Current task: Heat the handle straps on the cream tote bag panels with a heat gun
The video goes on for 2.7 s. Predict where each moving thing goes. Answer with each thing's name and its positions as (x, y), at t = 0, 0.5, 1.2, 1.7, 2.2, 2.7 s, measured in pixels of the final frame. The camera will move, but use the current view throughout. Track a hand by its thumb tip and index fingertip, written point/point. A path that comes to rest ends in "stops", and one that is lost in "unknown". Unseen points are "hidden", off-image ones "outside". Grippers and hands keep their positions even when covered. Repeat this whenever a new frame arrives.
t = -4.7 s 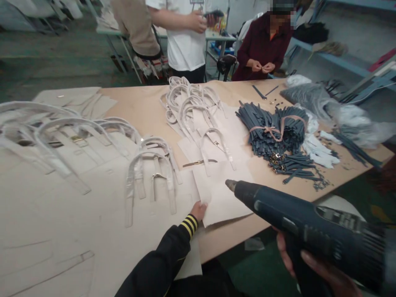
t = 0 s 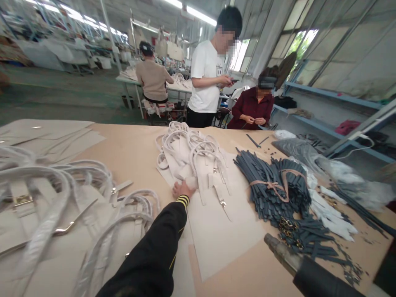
cream tote panel with buckle: (224, 221) (234, 231) outside outside outside outside
left hand: (195, 188)/(185, 183) (207, 189)/(207, 186) (190, 272)/(183, 259) (188, 288)/outside (191, 292)/outside (194, 279)/(194, 292)

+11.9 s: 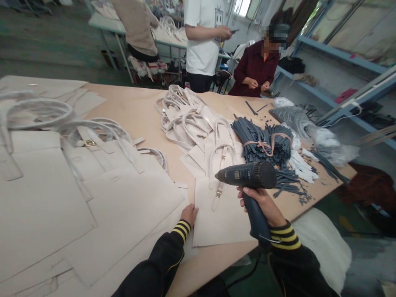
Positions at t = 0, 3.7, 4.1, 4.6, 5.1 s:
dark blue heat gun: (249, 177) hidden (249, 181) (263, 183) (284, 178)
cream tote panel with buckle: (223, 213) (128, 163) stops
cream tote panel with buckle: hidden (235, 186) (227, 210) (228, 210) (222, 200)
left hand: (196, 207)/(195, 212) (210, 185)/(210, 187) (207, 202)/(207, 205) (203, 203)/(204, 207) (193, 197)/(193, 201)

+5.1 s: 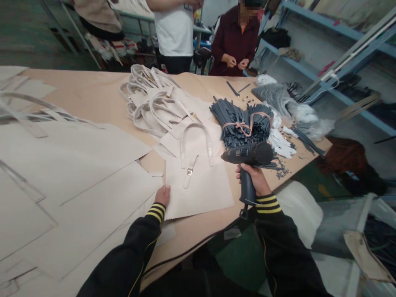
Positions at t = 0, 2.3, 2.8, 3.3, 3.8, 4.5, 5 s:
dark blue heat gun: (249, 156) hidden (268, 173) (282, 192) (258, 163) (202, 154) (217, 197)
cream tote panel with buckle: (197, 186) (47, 153) stops
plain cream tote bag panel: hidden (191, 146) (194, 163) (198, 185) (206, 189) (194, 192) (200, 183)

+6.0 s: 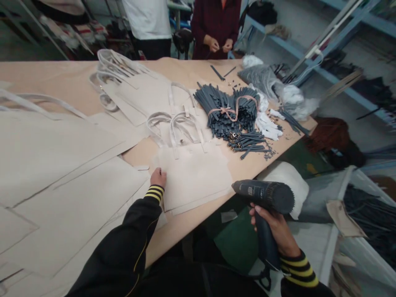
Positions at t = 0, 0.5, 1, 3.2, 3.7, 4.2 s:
dark blue heat gun: (266, 196) (249, 183) (187, 161) (223, 216) (202, 187) (183, 160)
plain cream tote bag panel: (195, 175) (107, 186) outside outside hidden hidden
cream tote panel with buckle: (201, 201) (201, 201) (201, 201) (198, 179) (148, 183) outside
right hand: (257, 207)/(252, 205) (244, 195)/(235, 191) (183, 177)/(181, 177) (214, 228)/(210, 220) unknown

